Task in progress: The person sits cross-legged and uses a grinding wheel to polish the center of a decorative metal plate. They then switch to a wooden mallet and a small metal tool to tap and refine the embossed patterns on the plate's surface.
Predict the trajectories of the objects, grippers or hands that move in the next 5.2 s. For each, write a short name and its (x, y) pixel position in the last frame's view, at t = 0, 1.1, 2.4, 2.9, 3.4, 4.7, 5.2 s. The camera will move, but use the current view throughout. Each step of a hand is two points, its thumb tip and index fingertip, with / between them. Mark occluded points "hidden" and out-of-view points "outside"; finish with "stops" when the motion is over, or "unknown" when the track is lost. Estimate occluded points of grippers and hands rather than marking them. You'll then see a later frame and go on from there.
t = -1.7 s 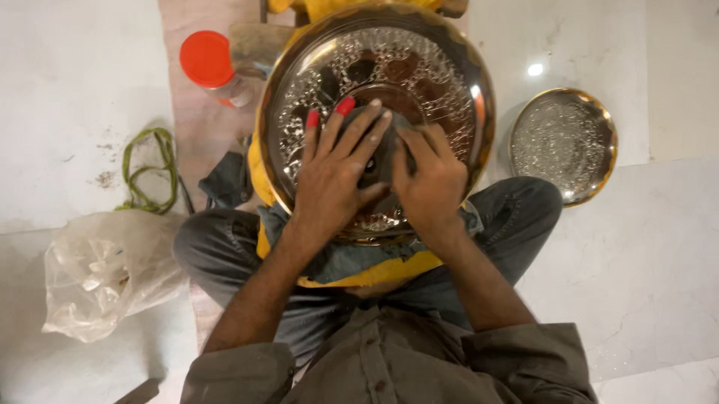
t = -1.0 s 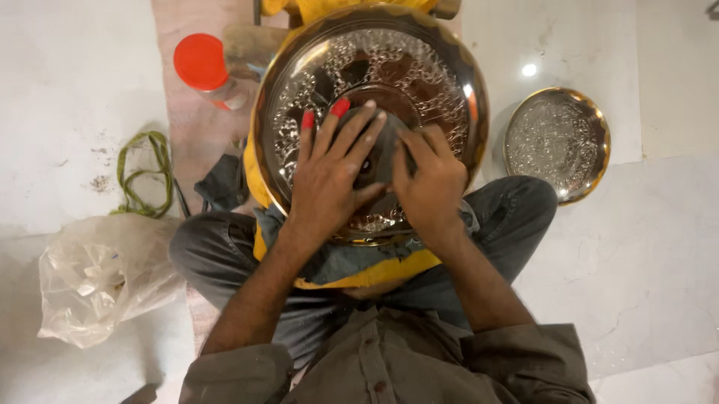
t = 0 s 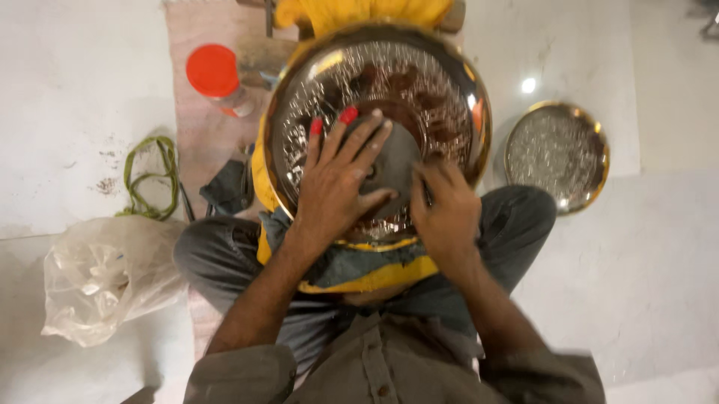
small metal engraving tool: (425, 187) (422, 185) (423, 187) (425, 187) (407, 161) (424, 186) (406, 160)

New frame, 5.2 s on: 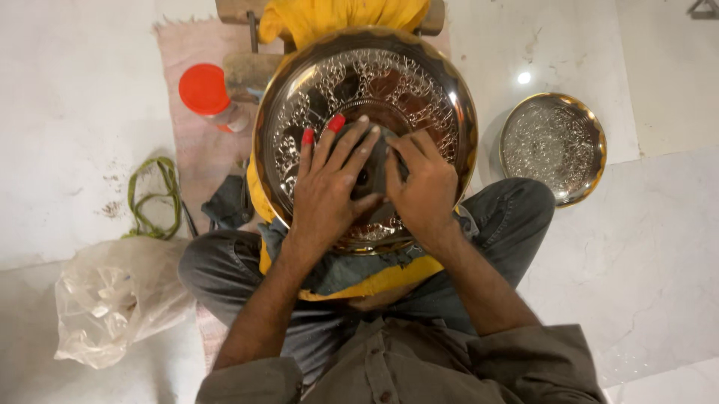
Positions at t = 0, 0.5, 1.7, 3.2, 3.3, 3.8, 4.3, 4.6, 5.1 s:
small metal engraving tool: (399, 163) (421, 197) (411, 184) (401, 168) (403, 172) (423, 198) (401, 163) (411, 179) (400, 162)

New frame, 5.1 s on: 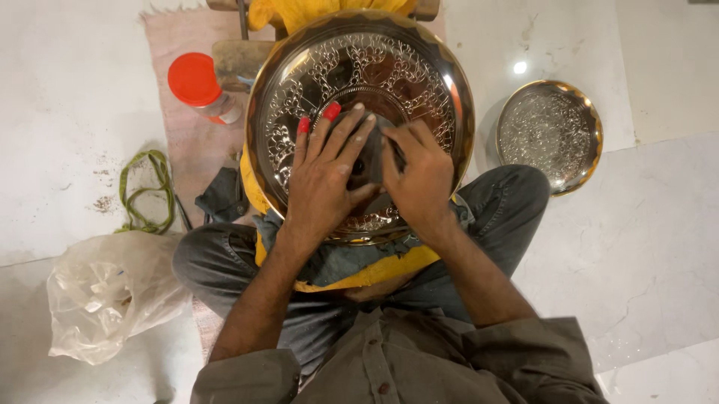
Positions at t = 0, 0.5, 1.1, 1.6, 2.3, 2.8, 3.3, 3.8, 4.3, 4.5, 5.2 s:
small metal engraving tool: (395, 151) (415, 195) (402, 220) (409, 216) (406, 185) (410, 183) (417, 196) (403, 167) stops
left hand: (377, 191)/(370, 118) (421, 217)/(399, 153) (392, 183)/(401, 197) (402, 211)/(407, 195) (389, 185)/(376, 147) (380, 196)/(368, 120) stops
right hand: (390, 148)/(390, 134) (424, 197)/(417, 185) (409, 210)/(398, 203) (419, 202)/(407, 203) (408, 191)/(403, 179) (400, 172)/(399, 159) (403, 177)/(404, 164) (397, 166)/(398, 153) stops

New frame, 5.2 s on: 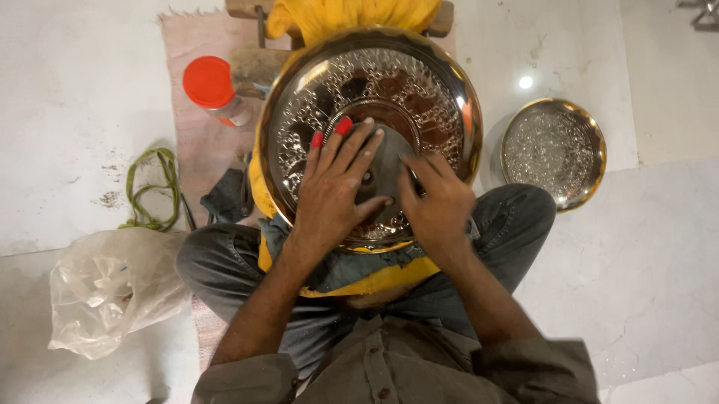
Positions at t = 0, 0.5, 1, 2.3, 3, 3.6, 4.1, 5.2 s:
small metal engraving tool: (415, 180) (411, 177) (421, 201) (418, 189) (413, 185) (405, 171) (416, 192) (419, 198)

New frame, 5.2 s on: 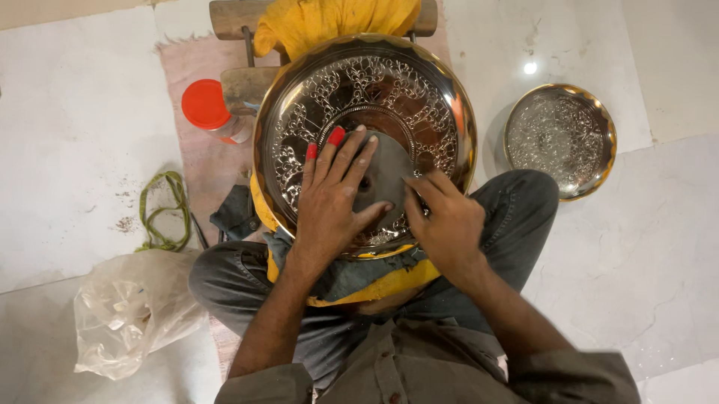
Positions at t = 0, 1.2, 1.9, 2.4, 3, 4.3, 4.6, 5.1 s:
small metal engraving tool: (419, 199) (418, 188) (419, 187) (406, 172) (417, 191) (418, 191) (405, 173) (426, 200)

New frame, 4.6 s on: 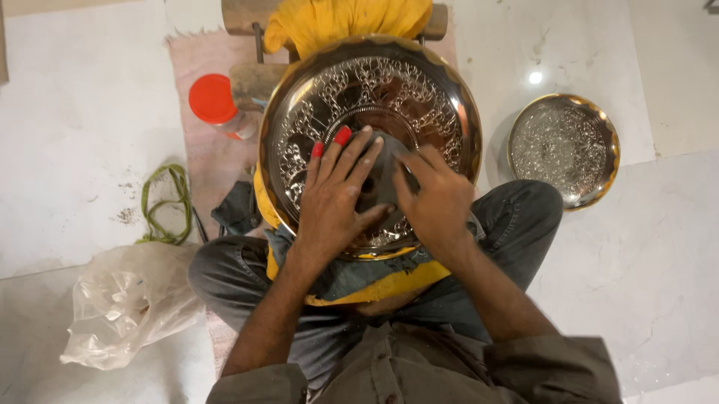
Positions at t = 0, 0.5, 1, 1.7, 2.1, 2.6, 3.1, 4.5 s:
small metal engraving tool: (409, 176) (429, 204) (408, 174) (415, 179) (408, 172) (422, 190) (427, 198) (431, 205)

